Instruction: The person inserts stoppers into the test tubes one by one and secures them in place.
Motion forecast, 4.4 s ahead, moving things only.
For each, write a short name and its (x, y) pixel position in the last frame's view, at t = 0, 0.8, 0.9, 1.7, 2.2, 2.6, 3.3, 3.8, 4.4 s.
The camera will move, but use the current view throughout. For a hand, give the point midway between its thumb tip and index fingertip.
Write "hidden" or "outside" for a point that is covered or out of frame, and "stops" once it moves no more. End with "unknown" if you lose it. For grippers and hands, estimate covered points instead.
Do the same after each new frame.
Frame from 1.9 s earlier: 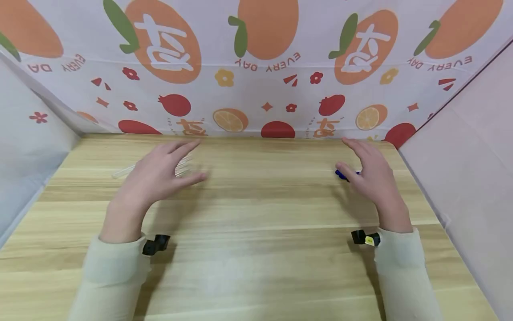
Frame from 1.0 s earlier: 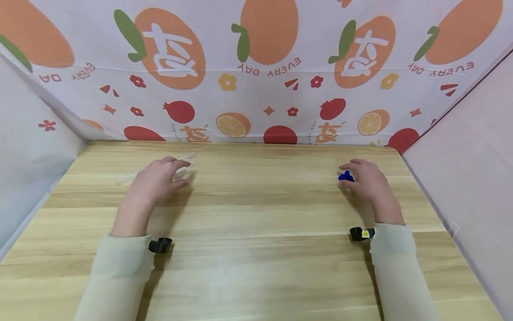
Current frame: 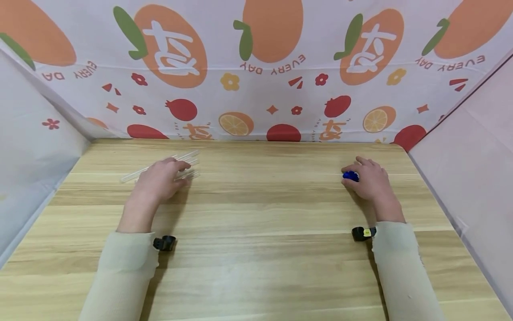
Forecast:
clear test tube: hidden (168, 184) (169, 184) (180, 185) (190, 183) (203, 180) (215, 187) (231, 193) (245, 201)
blue stopper: (347, 176) (346, 176) (345, 176) (337, 162) (323, 164) (315, 167) (304, 175) (292, 177) (279, 186)
left hand: (174, 175) (172, 179) (171, 180) (186, 181) (196, 171) (208, 170) (224, 179) (240, 191) (253, 199)
right hand: (331, 176) (330, 179) (329, 178) (321, 164) (305, 164) (295, 166) (286, 175) (278, 177) (266, 187)

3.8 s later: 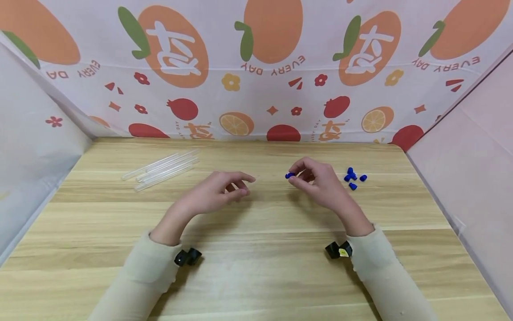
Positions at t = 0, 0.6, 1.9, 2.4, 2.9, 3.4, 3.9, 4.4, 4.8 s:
clear test tube: (228, 191) (242, 199) (266, 204) (264, 203) (265, 201) (265, 204) (263, 206) (259, 211) (268, 204)
blue stopper: (289, 176) (276, 184) (285, 170) (285, 170) (284, 169) (284, 171) (283, 176) (281, 183) (288, 171)
left hand: (238, 189) (250, 197) (259, 202) (260, 201) (260, 199) (261, 203) (259, 206) (258, 207) (264, 200)
right hand: (276, 176) (263, 185) (273, 170) (273, 171) (271, 170) (271, 171) (271, 176) (269, 182) (274, 170)

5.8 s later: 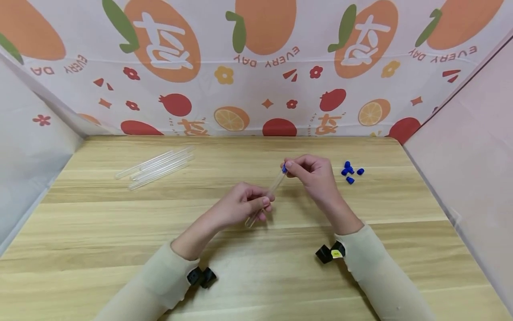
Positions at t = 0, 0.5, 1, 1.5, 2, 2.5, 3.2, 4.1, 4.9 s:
clear test tube: (266, 198) (266, 200) (250, 194) (248, 196) (250, 202) stops
blue stopper: (285, 168) (281, 165) (260, 159) (257, 164) (256, 171) stops
left hand: (259, 202) (258, 196) (241, 186) (237, 187) (237, 194) (236, 193) (235, 192) (189, 154) (160, 156)
right hand: (272, 164) (269, 159) (250, 178) (244, 187) (244, 191) (243, 192) (243, 191) (276, 159) (316, 148)

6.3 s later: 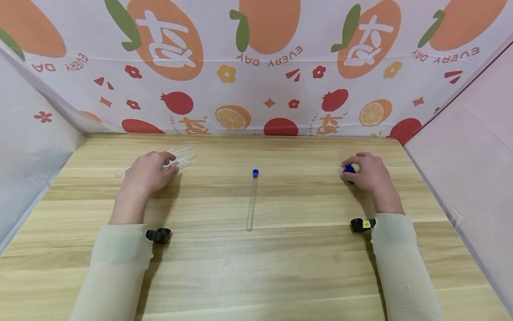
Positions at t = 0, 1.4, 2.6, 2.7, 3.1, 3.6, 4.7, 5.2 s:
clear test tube: hidden (166, 175) (181, 164) (184, 164) (200, 174) (237, 194) (261, 206) (264, 197)
blue stopper: (348, 169) (346, 169) (328, 157) (326, 156) (313, 156) (298, 165) (285, 174) (284, 163)
left hand: (161, 163) (162, 176) (183, 163) (186, 164) (209, 169) (237, 183) (256, 198) (256, 195)
right hand: (330, 170) (330, 172) (316, 155) (312, 154) (299, 155) (284, 160) (273, 169) (268, 162)

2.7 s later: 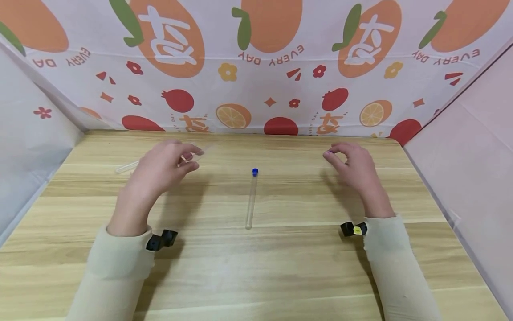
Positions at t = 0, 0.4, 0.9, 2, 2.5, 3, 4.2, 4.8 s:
clear test tube: (184, 162) (200, 172) (237, 192) (261, 205) (263, 196) (260, 196) (257, 198) (258, 199)
blue stopper: (325, 155) (313, 156) (298, 164) (285, 173) (284, 162) (281, 163) (278, 166) (275, 167)
left hand: (186, 161) (209, 167) (237, 181) (256, 197) stops
right hand: (312, 154) (299, 154) (284, 159) (273, 168) (268, 161) (270, 159) (267, 165) (265, 167)

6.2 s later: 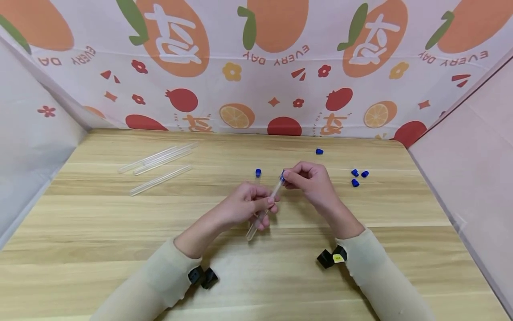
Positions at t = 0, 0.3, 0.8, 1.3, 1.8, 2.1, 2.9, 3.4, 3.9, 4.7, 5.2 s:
clear test tube: (266, 208) (271, 200) (268, 201) (267, 201) (269, 196) (264, 191) (276, 193) (278, 198) (276, 202) (271, 208) (271, 208)
blue stopper: (284, 175) (289, 168) (287, 168) (288, 172) (286, 163) (275, 156) (273, 160) (275, 167) (273, 173) (266, 178) (266, 178)
left hand: (264, 202) (265, 197) (262, 200) (261, 202) (262, 193) (257, 181) (260, 184) (263, 190) (263, 193) (260, 197) (245, 175)
right hand: (272, 174) (276, 165) (275, 166) (277, 170) (275, 163) (271, 167) (266, 176) (266, 182) (265, 186) stops

